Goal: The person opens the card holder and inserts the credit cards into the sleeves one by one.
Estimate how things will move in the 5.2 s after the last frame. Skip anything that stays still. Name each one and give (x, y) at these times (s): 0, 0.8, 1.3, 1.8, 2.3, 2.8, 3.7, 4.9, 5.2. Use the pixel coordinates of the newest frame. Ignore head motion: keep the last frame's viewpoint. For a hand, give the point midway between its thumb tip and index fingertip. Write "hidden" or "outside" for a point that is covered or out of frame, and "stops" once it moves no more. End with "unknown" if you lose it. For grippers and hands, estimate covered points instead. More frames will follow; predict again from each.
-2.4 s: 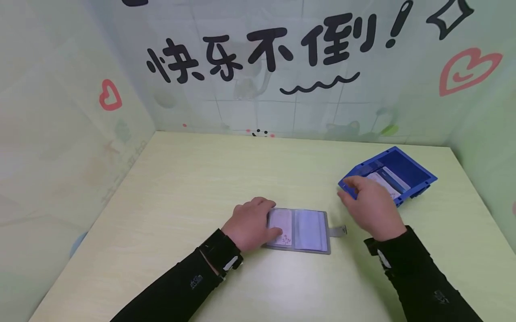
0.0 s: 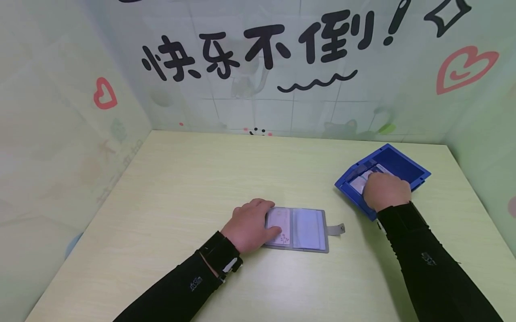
pink floral card: (360, 182) (361, 185) (362, 184) (369, 178) (366, 179) (316, 203) (295, 213) (284, 223) (285, 224)
left hand: (273, 215) (271, 215) (271, 214) (271, 215) (272, 214) (277, 209) (287, 207) (279, 213) (280, 215)

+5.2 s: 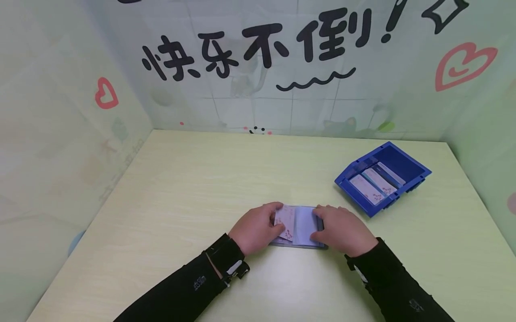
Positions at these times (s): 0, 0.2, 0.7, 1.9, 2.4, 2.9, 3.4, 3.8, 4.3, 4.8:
pink floral card: (284, 222) (285, 222) (287, 223) (298, 224) (302, 224) (305, 225) stops
left hand: (279, 213) (279, 214) (280, 213) (286, 215) (289, 214) (291, 214) (292, 218) (292, 218) (292, 218) (278, 216)
right hand: (307, 222) (307, 221) (306, 222) (309, 218) (311, 215) (309, 214) (306, 211) stops

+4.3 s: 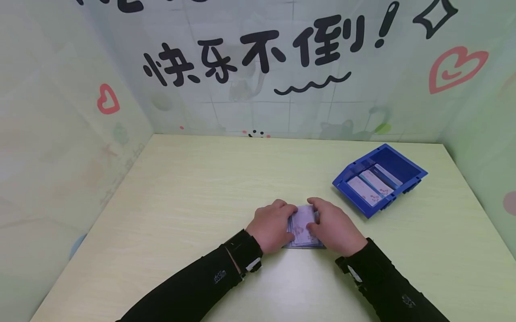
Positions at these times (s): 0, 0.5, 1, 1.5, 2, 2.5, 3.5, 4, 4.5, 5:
pink floral card: (304, 224) (306, 224) (302, 225) (289, 224) hidden hidden hidden hidden hidden hidden
pink floral card: (364, 191) (364, 191) (364, 191) (364, 191) (364, 191) (364, 191) (364, 191) (356, 185) stops
left hand: (291, 219) (276, 217) (275, 219) (276, 220) (274, 218) (271, 214) (276, 224) stops
right hand: (303, 210) (302, 210) (291, 211) (286, 216) (287, 221) (286, 225) (351, 180) (359, 191) stops

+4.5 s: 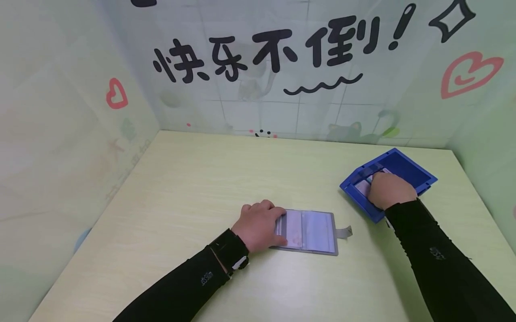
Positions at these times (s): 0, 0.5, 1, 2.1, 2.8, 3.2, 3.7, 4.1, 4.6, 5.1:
pink floral card: (364, 188) (364, 186) (365, 185) (370, 180) (323, 215) (316, 224) (312, 226) (307, 225) stops
right hand: (367, 191) (368, 190) (368, 186) (366, 177) (321, 201) (313, 210) (310, 214) (307, 215) stops

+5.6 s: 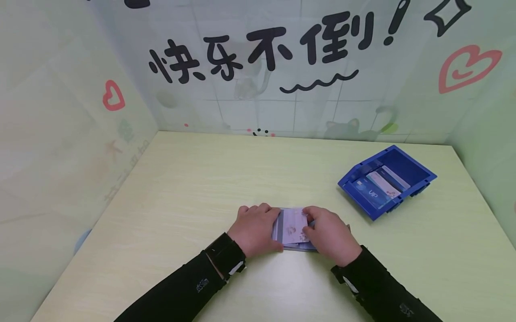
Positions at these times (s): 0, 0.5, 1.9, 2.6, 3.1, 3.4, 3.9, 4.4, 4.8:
pink floral card: (296, 225) (293, 226) (285, 226) stops
right hand: (299, 219) (295, 221) (287, 226) (292, 219) (339, 185) (359, 180) (363, 180) (348, 182) (333, 198)

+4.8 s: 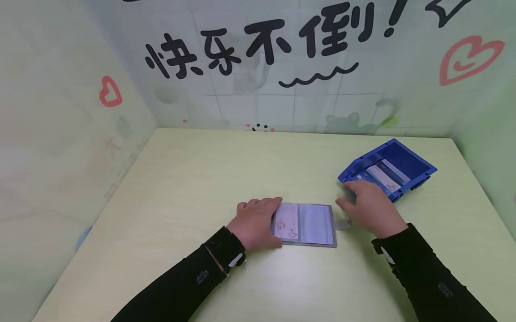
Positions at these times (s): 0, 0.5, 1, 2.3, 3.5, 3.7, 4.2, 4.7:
pink floral card: (286, 220) (289, 221) (291, 219) (298, 220) hidden hidden hidden hidden
left hand: (278, 218) (281, 217) (284, 213) (292, 211) (299, 216) (297, 217) (299, 220) (299, 222)
right hand: (332, 193) (318, 217) (318, 217) (318, 218) (314, 220) (318, 223) (310, 220) (305, 219)

